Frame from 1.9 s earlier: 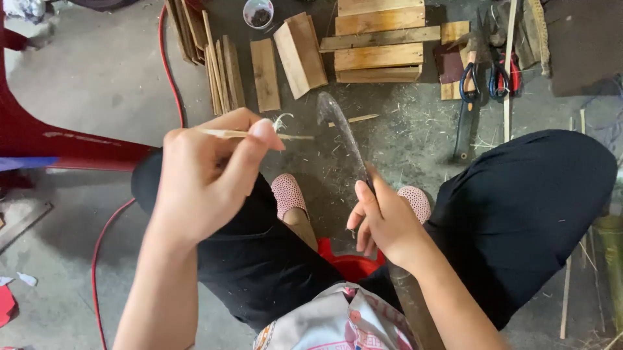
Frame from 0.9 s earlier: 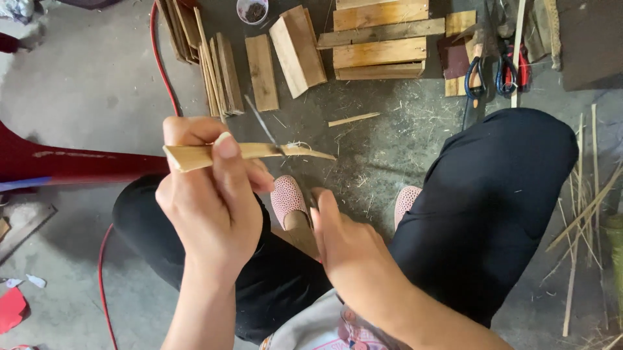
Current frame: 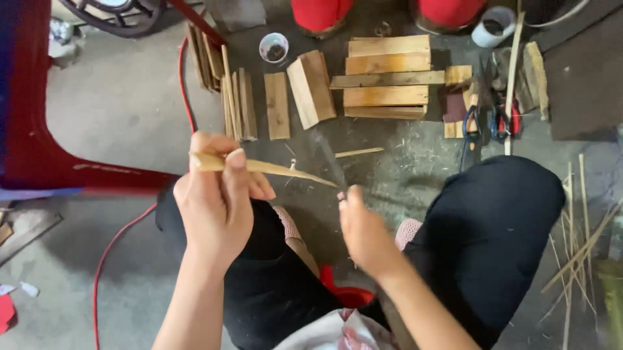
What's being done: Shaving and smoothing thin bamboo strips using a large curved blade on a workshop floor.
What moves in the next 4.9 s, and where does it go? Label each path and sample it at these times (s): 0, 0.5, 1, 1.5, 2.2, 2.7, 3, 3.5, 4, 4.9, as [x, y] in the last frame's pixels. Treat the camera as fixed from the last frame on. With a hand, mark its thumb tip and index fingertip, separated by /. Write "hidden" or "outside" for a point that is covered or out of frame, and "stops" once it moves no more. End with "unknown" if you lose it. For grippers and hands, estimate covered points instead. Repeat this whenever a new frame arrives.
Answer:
thin bamboo strip: [265, 168] [249, 167] [225, 172] [237, 191] [225, 190] [221, 173] [224, 157] [252, 136] [272, 128] [260, 106]
large curved blade with wooden handle: [346, 194] [359, 207] [351, 232] [342, 261] [342, 261] [342, 261] [356, 245] [303, 266] [310, 304] [275, 269]
left hand: [235, 154]/[241, 161] [229, 154]/[221, 153] [201, 166]/[195, 166] [182, 202]/[192, 198] [143, 208]/[152, 205] [172, 169]/[179, 176] [209, 134]/[191, 151] [244, 115]/[223, 96] [269, 105]/[250, 82] [279, 100]/[260, 97]
right hand: [342, 209]/[346, 205] [346, 207]/[344, 190] [345, 236]/[351, 217] [313, 196]/[312, 164] [349, 183]/[350, 183] [347, 238]/[366, 195] [367, 221]/[369, 250] [376, 217]/[365, 202] [378, 222]/[372, 204] [359, 223]/[356, 200]

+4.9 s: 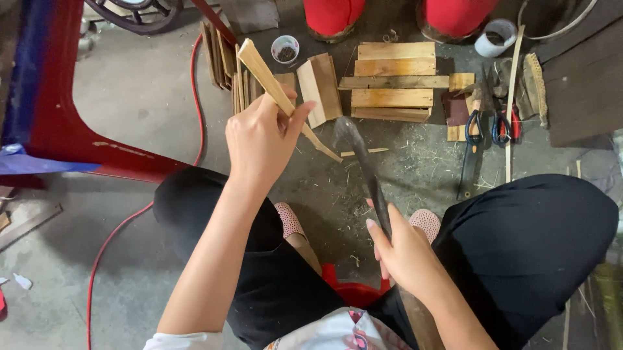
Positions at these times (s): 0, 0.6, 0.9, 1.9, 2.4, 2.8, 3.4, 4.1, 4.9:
thin bamboo strip: [289, 107] [279, 106] [289, 105] [308, 118] [326, 108] [337, 97] [346, 107] [324, 108] [317, 117]
large curved blade with wooden handle: [384, 219] [392, 119] [391, 124] [414, 152] [416, 198] [464, 152] [430, 170] [431, 170] [404, 182]
left hand: [306, 103]/[289, 98] [283, 103]/[293, 68] [298, 99]/[303, 67] [284, 61]/[296, 79] [326, 86]/[318, 81] [332, 65]/[330, 62] [333, 73]/[329, 73] [300, 83]/[298, 82] [295, 92]/[290, 92]
right hand: [372, 226]/[368, 205] [350, 212]/[351, 188] [349, 217]/[352, 196] [375, 211]/[373, 223] [385, 225]/[376, 212] [377, 211]/[367, 204] [365, 217]/[370, 206] [356, 222]/[363, 205] [362, 208]/[365, 216]

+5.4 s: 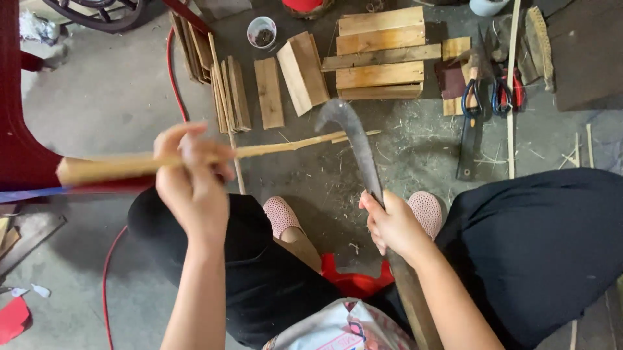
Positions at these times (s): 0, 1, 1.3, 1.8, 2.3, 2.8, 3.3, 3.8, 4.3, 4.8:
thin bamboo strip: [234, 154] [312, 202] [314, 193] [312, 188] [320, 197] [324, 183] [318, 186] [332, 181] [325, 188] [323, 194]
large curved blade with wooden handle: [378, 199] [364, 195] [379, 188] [322, 250] [337, 251] [338, 253] [349, 233] [342, 255] [350, 247] [348, 251]
left hand: [182, 138]/[202, 133] [277, 247]/[258, 218] [282, 233]/[279, 235] [277, 237]/[276, 227] [277, 247]/[280, 249] [275, 243]/[277, 246] [278, 240]/[284, 239] [281, 248]/[286, 248] [276, 253]/[290, 245] [276, 253]/[290, 242]
right hand: [366, 195]/[366, 215] [340, 201]/[328, 184] [384, 195]/[357, 205] [327, 268]/[332, 251] [352, 272]/[364, 258] [354, 270]/[369, 258] [363, 254]/[381, 238] [352, 274]/[368, 263] [359, 265]/[377, 246] [360, 270]/[378, 257]

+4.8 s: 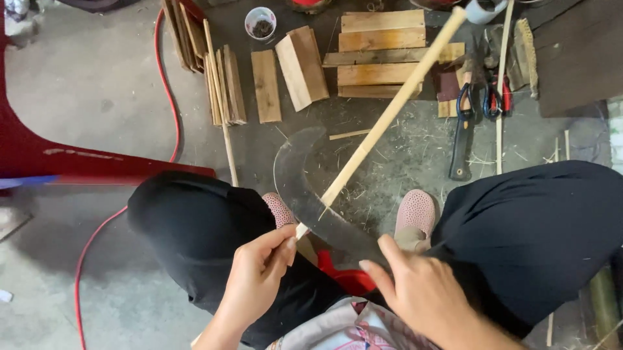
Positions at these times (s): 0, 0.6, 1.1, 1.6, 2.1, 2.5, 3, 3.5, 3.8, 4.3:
thin bamboo strip: [337, 187] [336, 190] [315, 201] [319, 194] [316, 193] [315, 184] [361, 141] [351, 160] [349, 163] [347, 165]
large curved blade with wooden handle: [358, 245] [352, 256] [500, 139] [343, 265] [390, 228] [606, 102] [361, 248] [348, 250] [350, 247] [366, 229]
left hand: [290, 247]/[303, 235] [279, 254]/[290, 249] [240, 277]/[249, 268] [268, 244]/[270, 236] [262, 248]/[266, 243] [248, 268]/[252, 262] [295, 218]/[302, 229] [290, 236]/[302, 243] [289, 235]/[304, 227] [285, 239]/[301, 233]
right hand: [371, 264]/[389, 250] [367, 276]/[384, 252] [498, 144]/[491, 171] [355, 287]/[376, 267] [395, 243]/[417, 239] [613, 103]/[589, 139] [373, 272]/[386, 241] [360, 272]/[375, 245] [364, 270]/[379, 247] [376, 254]/[395, 241]

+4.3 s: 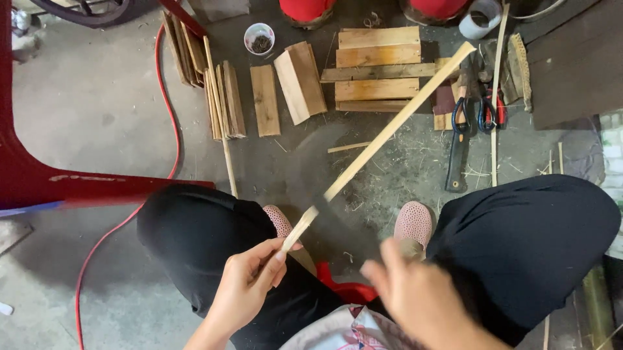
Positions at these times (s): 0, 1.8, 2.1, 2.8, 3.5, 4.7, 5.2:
thin bamboo strip: [343, 181] hidden outside [301, 162] [268, 164] [361, 110] [381, 131]
large curved blade with wooden handle: [362, 243] [368, 228] [363, 245] [358, 240] [397, 295] stops
right hand: [373, 267]/[391, 254] [360, 239]/[370, 221] [366, 257]/[368, 237] [346, 238]/[360, 241] [279, 175]/[284, 162] [379, 105]/[384, 112] [400, 105]/[414, 94]

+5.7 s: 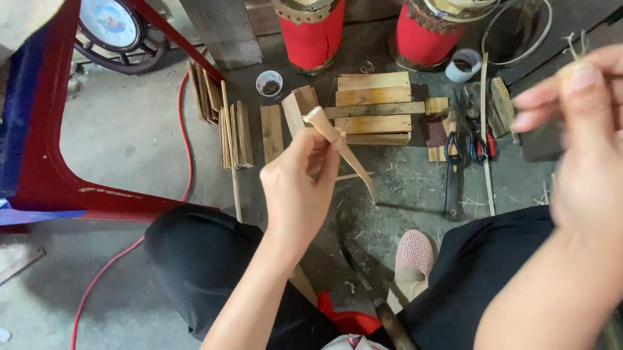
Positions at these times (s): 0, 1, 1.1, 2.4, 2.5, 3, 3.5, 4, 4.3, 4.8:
thin bamboo strip: [349, 156] [335, 161] [336, 159] [308, 169] [320, 175] [337, 184] [339, 187] [346, 180] [351, 188] [340, 197]
large curved blade with wooden handle: [368, 289] [368, 289] [368, 289] [374, 240] [375, 237] [371, 239] [372, 244] [371, 244] [372, 236] [385, 253]
left hand: [336, 146]/[332, 137] [329, 151]/[317, 147] [324, 142]/[311, 144] [308, 185]/[305, 170] [319, 193]/[314, 170] [332, 198]/[333, 178] [336, 199]/[335, 181] [343, 202]/[343, 177] [345, 203]/[344, 178] [331, 214]/[334, 190]
right hand: [585, 73]/[576, 64] [367, 171]/[371, 165] [347, 212]/[351, 208] [379, 258]/[367, 192] [376, 260]/[362, 195] [366, 257]/[352, 215] [370, 268]/[351, 210] [371, 264]/[358, 193] [368, 258]/[359, 210] [425, 260]/[372, 217]

